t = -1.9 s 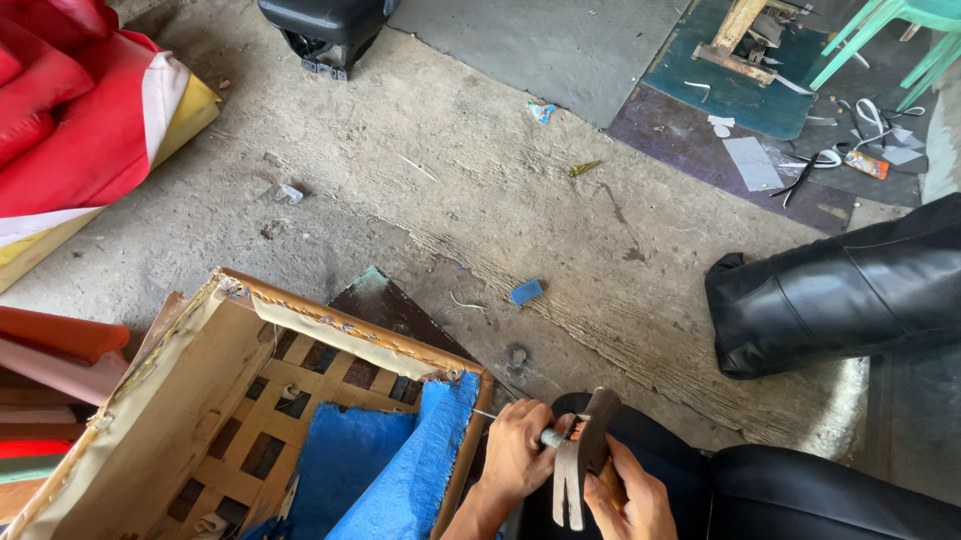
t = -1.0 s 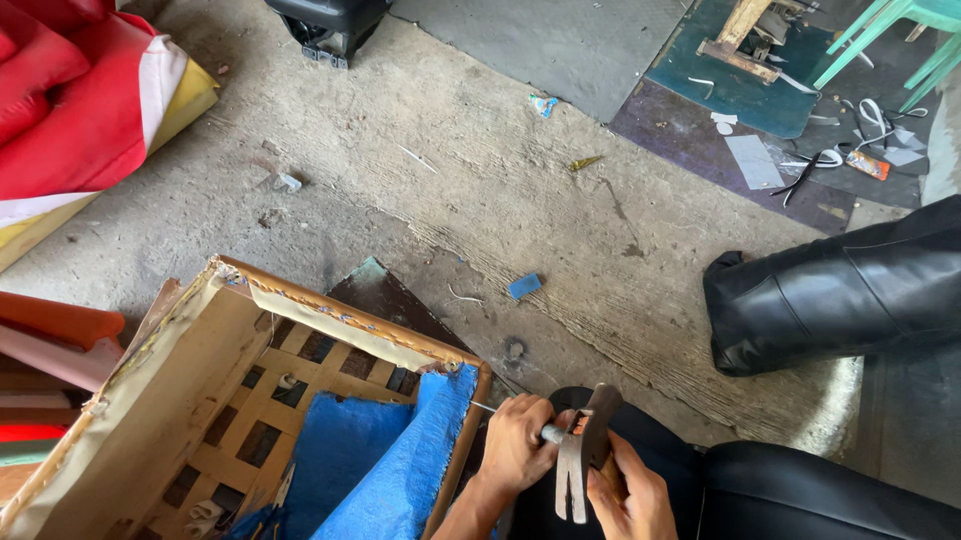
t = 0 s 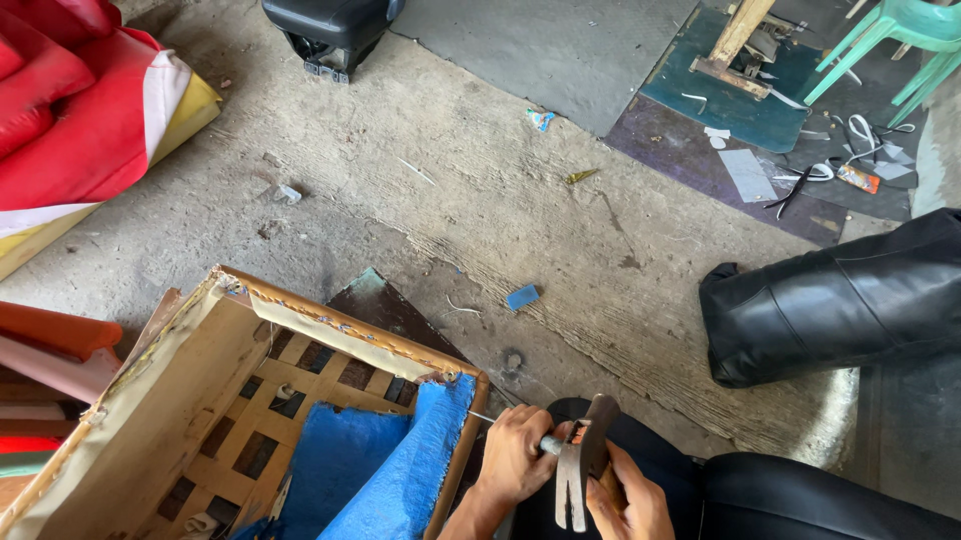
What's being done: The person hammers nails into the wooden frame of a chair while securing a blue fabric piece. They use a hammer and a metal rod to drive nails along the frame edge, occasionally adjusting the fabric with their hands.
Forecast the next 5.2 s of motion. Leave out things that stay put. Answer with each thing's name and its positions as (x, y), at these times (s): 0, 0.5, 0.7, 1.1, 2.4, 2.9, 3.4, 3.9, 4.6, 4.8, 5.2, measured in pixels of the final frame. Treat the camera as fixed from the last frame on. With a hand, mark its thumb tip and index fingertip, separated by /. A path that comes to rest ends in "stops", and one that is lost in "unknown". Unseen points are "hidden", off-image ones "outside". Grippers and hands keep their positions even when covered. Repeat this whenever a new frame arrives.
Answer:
claw hammer with wooden handle: (586, 455) (585, 456) (584, 455) (581, 453) (577, 440) (563, 439) (564, 437) (578, 453) (582, 459) (587, 461) (590, 459)
left hand: (567, 431)/(543, 441) (565, 429)/(540, 442) (565, 429)/(539, 442) (564, 429)/(538, 440) (558, 421)/(535, 428) (551, 409)/(526, 421) (551, 419)/(531, 425) (560, 425)/(535, 435) (563, 428)/(536, 442) (568, 429)/(536, 444) (571, 431)/(539, 445)
right hand: (589, 479)/(598, 437) (588, 478)/(596, 436) (590, 478)/(596, 436) (585, 476)/(595, 436) (579, 469)/(592, 425) (561, 469)/(578, 422) (567, 470)/(584, 421) (575, 479)/(592, 435) (584, 484)/(596, 445) (589, 485)/(599, 448) (593, 485)/(601, 452)

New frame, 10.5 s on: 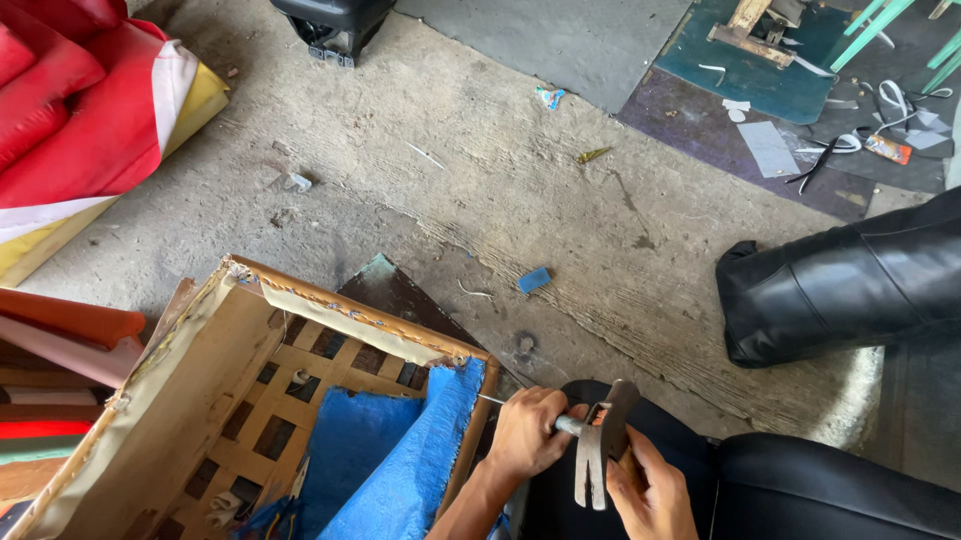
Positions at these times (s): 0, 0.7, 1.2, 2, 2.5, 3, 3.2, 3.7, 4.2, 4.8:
claw hammer with wooden handle: (604, 436) (630, 474) (673, 479) (675, 495) (670, 492) (648, 516) (672, 527) (696, 506) (695, 489) outside
screwdriver-like metal rod: (539, 415) (553, 436) (571, 434) (573, 444) (567, 443) (553, 445) (554, 444) (565, 446) (573, 443) (512, 458)
left hand: (585, 414)/(553, 426) (605, 452)/(580, 450) (616, 456)/(604, 444) (621, 459)/(602, 453) (614, 449)/(585, 454) (594, 445)/(563, 453) (593, 443)/(566, 452) (613, 452)/(583, 458) (614, 459)/(604, 455) (534, 481)/(532, 483)
right hand: (607, 464)/(616, 426) (630, 494)/(637, 464) (660, 487)/(658, 468) (665, 502)/(665, 471) (671, 499)/(675, 473) outside/(657, 491) (653, 526)/(658, 489) (678, 515)/(680, 480) (685, 498)/(679, 472) outside

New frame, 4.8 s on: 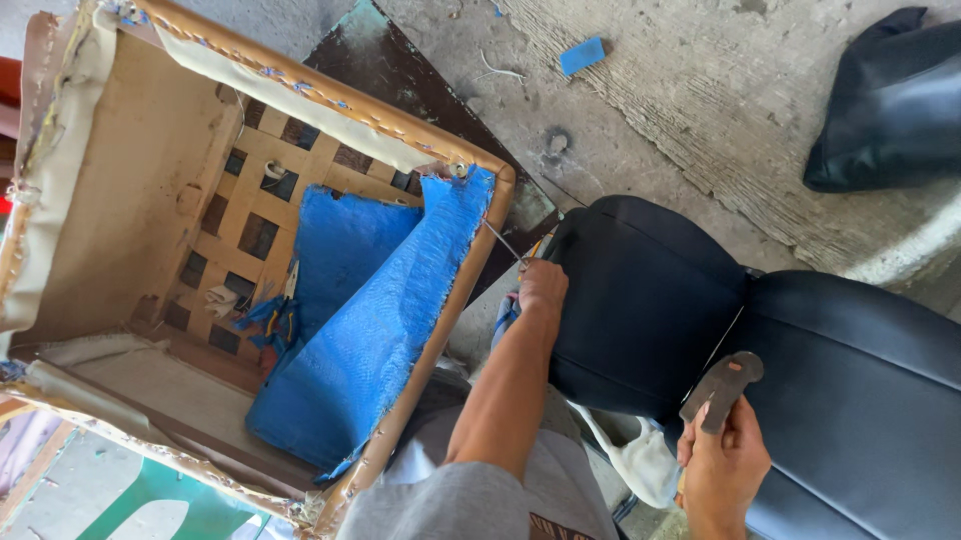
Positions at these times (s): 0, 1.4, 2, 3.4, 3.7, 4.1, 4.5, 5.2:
claw hammer with wooden handle: (721, 391) (741, 410) (679, 472) (710, 464) (702, 461) (785, 507) (768, 454) (734, 365)
screwdriver-like metal rod: (527, 264) (547, 348) (540, 352) (570, 329) (570, 326) (562, 313) (562, 298) (602, 290)
left hand: (548, 289)/(545, 290) (608, 354)/(564, 364) (600, 355)/(556, 369) (629, 316)/(587, 336) (628, 312)/(587, 333) (613, 285)/(569, 314) (607, 266)/(570, 295) (665, 291)/(638, 299)
right hand: (708, 397)/(699, 387) (721, 409)/(725, 353) (639, 499)/(679, 421) (653, 499)/(685, 419) (655, 515)/(707, 393) (683, 484)/(738, 392) (707, 433)/(744, 370) (725, 373)/(738, 342)

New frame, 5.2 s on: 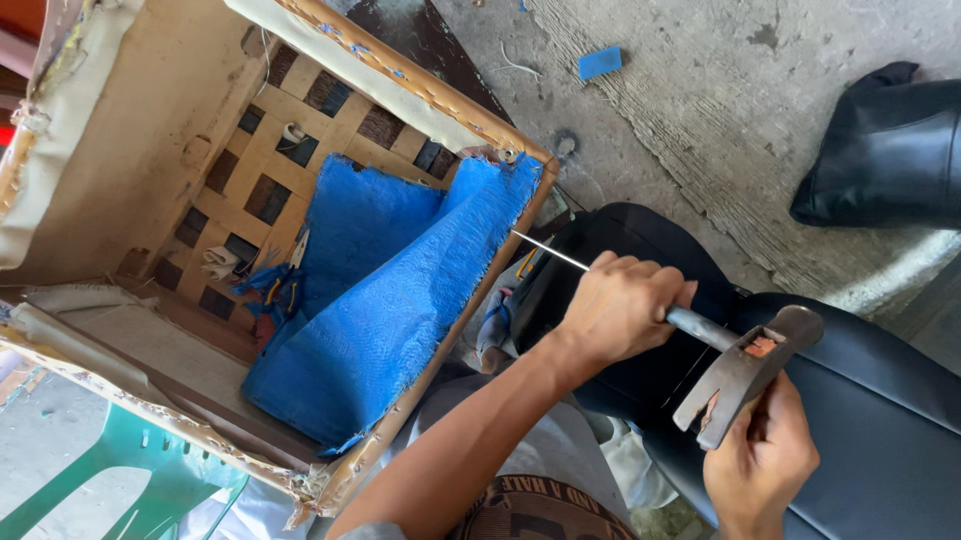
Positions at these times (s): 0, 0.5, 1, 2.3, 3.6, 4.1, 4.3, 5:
claw hammer with wooden handle: (748, 374) (733, 382) (745, 392) (834, 443) (727, 388) (721, 363) (727, 379) (753, 427)
screwdriver-like metal rod: (628, 291) (575, 288) (619, 308) (615, 283) (582, 277) (514, 187) (594, 313) (581, 353)
left hand: (689, 298)/(662, 303) (598, 305)/(592, 305) (682, 324)/(646, 324) (677, 286)/(630, 293) (608, 304)/(606, 298) (588, 188)/(560, 208) (646, 329)/(615, 320) (642, 370)/(598, 368)
right hand: (739, 380)/(753, 353) (724, 392)/(722, 369) (726, 401)/(743, 364) (778, 406)/(772, 361) (717, 400)/(722, 381) (708, 373)/(709, 346) (719, 386)/(721, 353) (761, 431)/(740, 387)

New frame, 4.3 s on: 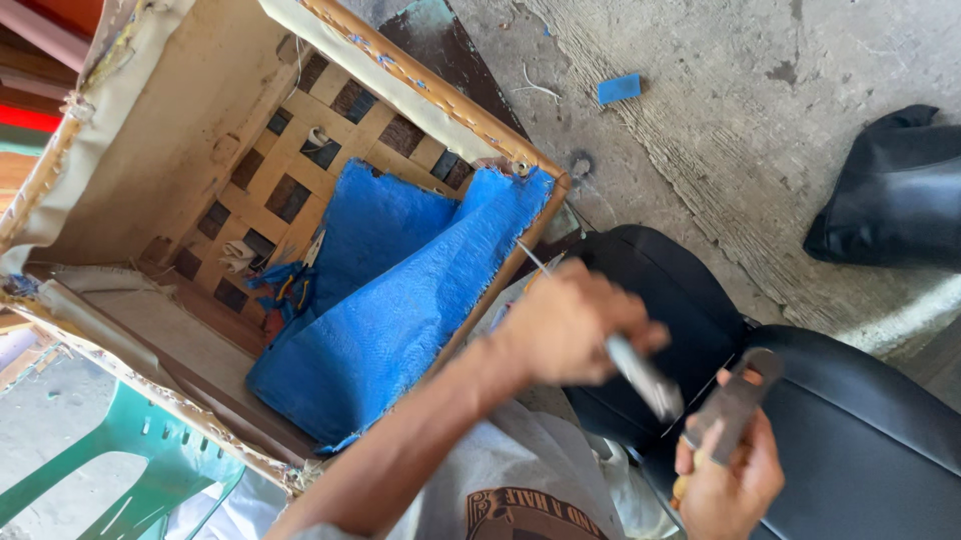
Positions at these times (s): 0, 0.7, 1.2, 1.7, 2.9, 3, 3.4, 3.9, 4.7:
claw hammer with wooden handle: (731, 408) (757, 460) (812, 530) (660, 437) (728, 450) (724, 450) (739, 428) (717, 415) (736, 441)
screwdriver-like metal rod: (599, 330) (585, 369) (575, 360) (578, 345) (551, 305) (554, 302) (610, 332) (426, 225) (583, 395)
left hand: (651, 349)/(620, 339) (645, 391)/(600, 386) (627, 364)/(581, 372) (631, 345)/(588, 355) (578, 324)/(578, 324) (580, 324)/(580, 324) (642, 363)/(626, 352) (480, 200)/(463, 247) (641, 416)/(595, 408)
right hand: (723, 414)/(726, 382) (764, 464)/(745, 418) (711, 513)/(711, 458) (674, 479)/(688, 437) (710, 456)/(728, 430) (707, 458)/(724, 432) (722, 433)/(734, 406) (697, 426)/(712, 388) (723, 449)/(728, 397)

